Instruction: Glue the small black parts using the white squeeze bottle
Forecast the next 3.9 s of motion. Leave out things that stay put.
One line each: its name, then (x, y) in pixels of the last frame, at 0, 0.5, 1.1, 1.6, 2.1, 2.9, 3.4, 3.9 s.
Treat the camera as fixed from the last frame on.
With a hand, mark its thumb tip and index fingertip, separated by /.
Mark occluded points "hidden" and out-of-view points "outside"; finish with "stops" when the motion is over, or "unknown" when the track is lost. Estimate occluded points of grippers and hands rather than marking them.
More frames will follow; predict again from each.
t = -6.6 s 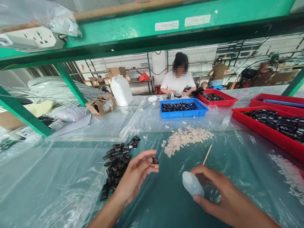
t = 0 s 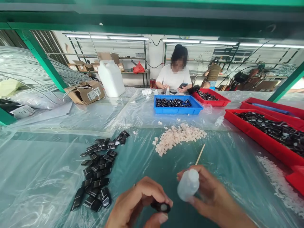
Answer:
white squeeze bottle: (188, 185) (148, 186) (148, 186) (148, 186) (148, 186) (168, 166) (170, 168) (170, 168)
small black plastic part: hidden (154, 191) (136, 162) (153, 184) (156, 194) hidden hidden (126, 180)
small off-white insert: hidden hidden hidden (163, 181) (161, 189) hidden hidden hidden
right hand: (185, 195)/(185, 177) (179, 154)/(176, 152) (171, 142)/(173, 144) (168, 177)/(160, 181) (170, 195)/(156, 199) (162, 176)/(165, 161) (217, 140)/(217, 134) (249, 155)/(255, 154)

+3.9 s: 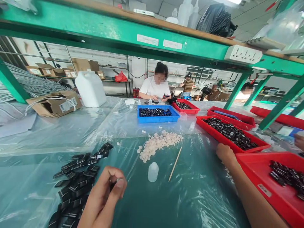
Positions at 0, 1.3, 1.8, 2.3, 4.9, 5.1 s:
small black plastic part: (113, 186) hidden (150, 206) (149, 209) hidden hidden
right hand: (213, 151)/(216, 150) (207, 141)/(209, 142) (158, 208)/(159, 214) (155, 210)/(158, 217) (190, 139)/(190, 140) (172, 170)/(170, 155)

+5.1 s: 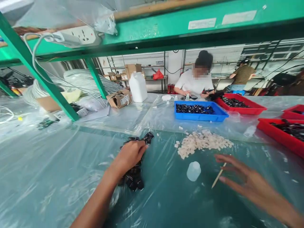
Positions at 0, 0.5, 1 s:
white squeeze bottle: (193, 171) (189, 170) (213, 173)
right hand: (219, 176)/(215, 158) (186, 185)/(188, 165) (207, 185)/(202, 163)

